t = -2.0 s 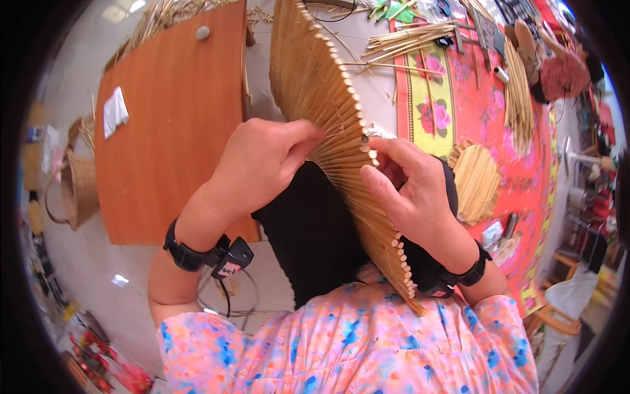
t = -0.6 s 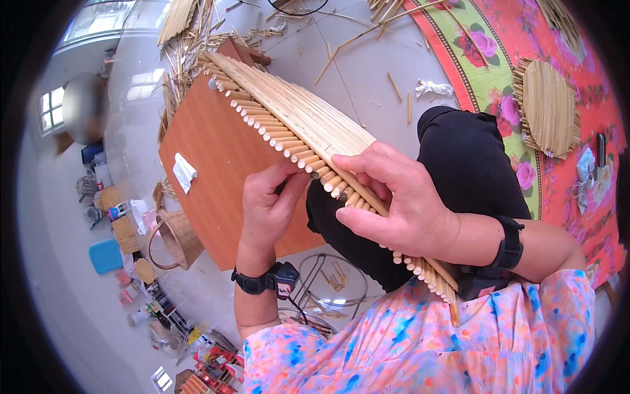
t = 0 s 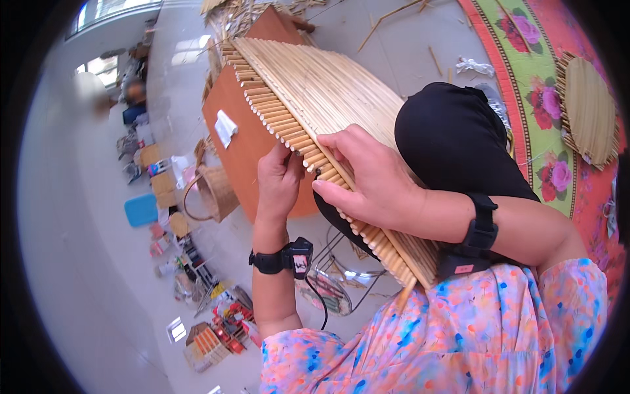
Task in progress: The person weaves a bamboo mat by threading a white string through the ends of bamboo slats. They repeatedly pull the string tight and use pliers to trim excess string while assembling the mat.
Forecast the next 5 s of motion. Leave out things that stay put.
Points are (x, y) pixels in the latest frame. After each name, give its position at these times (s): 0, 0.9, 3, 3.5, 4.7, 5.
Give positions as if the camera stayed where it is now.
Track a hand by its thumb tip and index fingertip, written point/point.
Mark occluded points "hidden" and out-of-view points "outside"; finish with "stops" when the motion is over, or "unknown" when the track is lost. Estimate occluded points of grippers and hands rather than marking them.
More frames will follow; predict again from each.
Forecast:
bamboo slat mat: (330, 123) (332, 126) (407, 86) (406, 88) (381, 102) (357, 120)
needle with white string: hidden hidden (373, 71) (371, 72) (367, 73) (341, 110)
left hand: (296, 149)/(305, 143) (300, 152)/(303, 142) (362, 98)/(367, 99) (360, 99)/(365, 99) (353, 96)/(355, 90) (325, 122)/(332, 112)
right hand: (319, 186)/(327, 145) (333, 206)/(332, 162) (406, 42)/(447, 63) (402, 44)/(444, 64) (379, 69)/(410, 77) (382, 121)/(368, 103)

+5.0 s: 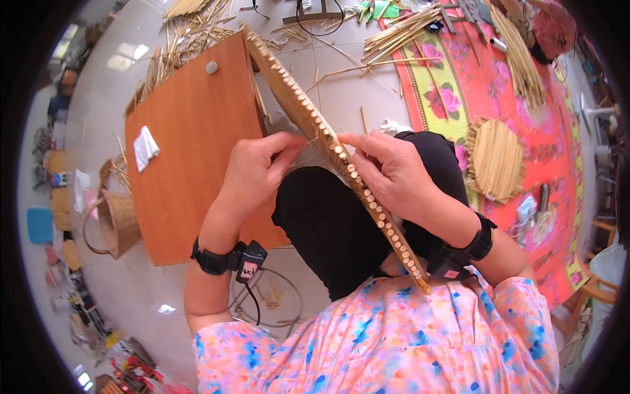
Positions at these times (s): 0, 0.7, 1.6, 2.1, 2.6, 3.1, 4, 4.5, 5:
bamboo slat mat: (330, 153) (312, 149) (308, 148) (308, 146) (312, 153) (308, 146) (356, 143) (355, 145) (346, 136)
needle with white string: (310, 143) (298, 162) hidden hidden (304, 149) (316, 140) (351, 114) (354, 118) (336, 117)
left hand: (292, 150)/(300, 143) (284, 164)/(294, 158) (280, 167)/(284, 163) (283, 165)/(286, 161) (277, 168)/(283, 167) (286, 157)/(290, 152) (342, 133)/(329, 128) (347, 130)/(344, 130) (328, 130)/(326, 131)
right hand: (354, 156)/(341, 140) (341, 174)/(328, 149) (340, 175)/(324, 150) (342, 174)/(326, 150) (332, 185)/(319, 158) (342, 170)/(332, 157) (357, 111)/(390, 116) (355, 104)/(387, 108) (345, 109)/(373, 119)

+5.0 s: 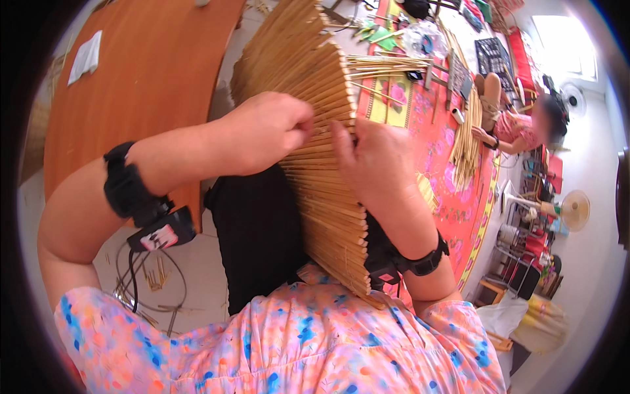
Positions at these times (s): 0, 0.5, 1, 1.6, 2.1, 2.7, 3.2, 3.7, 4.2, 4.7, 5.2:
bamboo slat mat: (315, 148) (288, 127) (316, 149) (311, 157) (311, 157) (327, 157) (330, 165) (329, 153) stops
needle with white string: (319, 126) (270, 155) (217, 152) (365, 231) (356, 222) (340, 120) (347, 130) (333, 131) (330, 131) stops
left hand: (304, 135)/(298, 134) (273, 142)/(269, 143) (198, 151)/(203, 159) (351, 234)/(353, 235) (347, 227)/(348, 223) (331, 126)/(327, 117) (336, 135)/(335, 131) (306, 141)/(313, 133) (308, 135)/(311, 131) (303, 136)/(309, 130) (303, 132)/(306, 127)
right hand: (334, 124)/(352, 145) (304, 127)/(320, 149) (360, 123)/(369, 133) (369, 230)/(373, 224) (362, 220)/(363, 208) (364, 126)/(362, 122) (363, 128)/(362, 134) (363, 127)/(360, 131) (363, 128)/(360, 132) (363, 129)/(361, 138) (365, 129)/(364, 128)

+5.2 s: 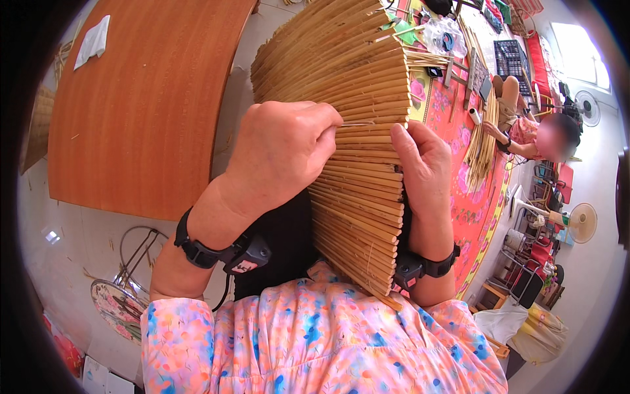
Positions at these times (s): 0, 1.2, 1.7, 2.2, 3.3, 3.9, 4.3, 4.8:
bamboo slat mat: (352, 148) (343, 120) (348, 140) (358, 138) (359, 136) (359, 137) stops
needle with white string: (354, 124) (358, 140) (359, 126) (348, 166) stops
left hand: (327, 123)/(332, 119) (346, 143)/(344, 139) (330, 121)/(334, 116) (326, 129)/(340, 119) (326, 129)/(339, 116) (324, 127)/(340, 114) (325, 125)/(339, 113) (333, 123)/(338, 116)
right hand: (392, 125)/(390, 124) (379, 151)/(370, 136) (380, 181)/(369, 167) (374, 178)/(364, 166) (371, 176)/(363, 167) unknown

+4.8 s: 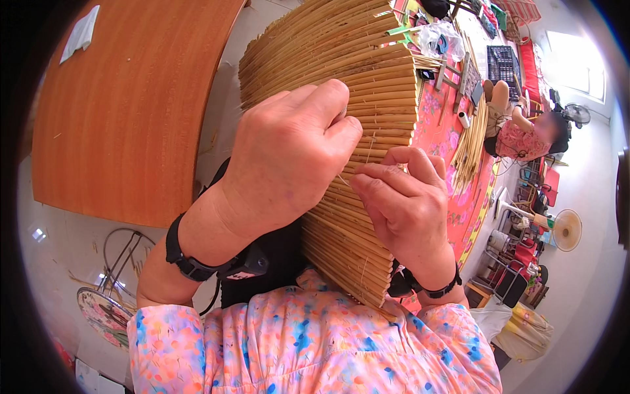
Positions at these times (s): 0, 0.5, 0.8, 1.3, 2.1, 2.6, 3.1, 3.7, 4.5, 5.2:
bamboo slat mat: (359, 153) (371, 151) (350, 148) (326, 149) (328, 135) (325, 136) (328, 135) (323, 132) (303, 132) (222, 296)
needle with white string: (344, 180) (350, 176) (358, 127) (311, 124) (257, 149) (247, 149) (247, 178) (243, 178) (302, 147) hidden
left hand: (330, 133)/(337, 126) (343, 139)/(331, 140) (333, 124)/(331, 120) (292, 117)/(290, 111) (240, 134)/(250, 134) (238, 136)/(244, 133) (245, 135)/(253, 134) (236, 135)/(236, 135) (237, 105)/(233, 91) (130, 388)/(86, 337)
right hand: (367, 189)/(358, 179) (366, 189)/(357, 176) (398, 175)/(412, 144) (328, 202)/(349, 146) (303, 240)/(325, 157) (298, 243)/(324, 156) (298, 246)/(323, 161) (295, 241)/(311, 156) (266, 249)/(283, 155) (267, 299)/(241, 267)

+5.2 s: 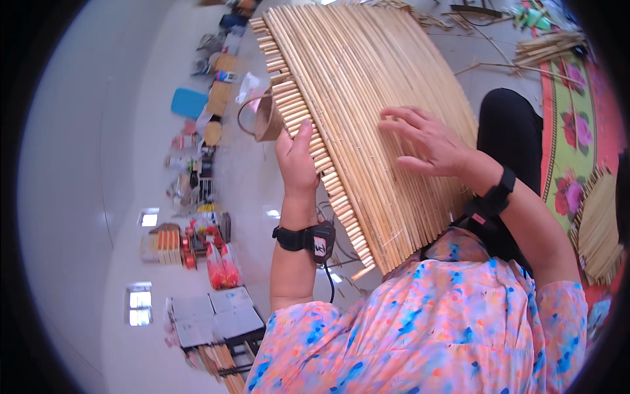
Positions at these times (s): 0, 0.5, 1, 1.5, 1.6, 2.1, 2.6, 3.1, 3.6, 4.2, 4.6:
bamboo slat mat: (364, 123) (361, 139) (375, 106) (392, 115) (395, 112) (423, 116) (434, 115) (438, 108) (435, 126) (431, 118) (441, 121)
dark-handled pliers: hidden hidden (312, 228) (312, 228) (312, 228) (312, 228) (312, 228) (312, 228) (312, 228) (320, 213) (329, 192)
left hand: (303, 122)/(307, 106) (293, 154)/(292, 139) (340, 154)/(342, 150) (401, 145)/(402, 139) (407, 144)/(408, 138) (348, 210)/(356, 189) (439, 171)/(438, 164) (446, 169)/(443, 169) (279, 179)/(268, 172) (331, 217)/(329, 220) (332, 193)/(337, 186)
right hand: (398, 162)/(382, 124) (407, 177)/(390, 148) (494, 129)/(494, 103) (425, 133)/(432, 131) (427, 126)/(436, 119) (457, 145)/(469, 133) (465, 154)/(476, 142) (460, 161)/(474, 149) (492, 163)/(499, 154) (480, 152)/(485, 153) (462, 159)/(473, 152)

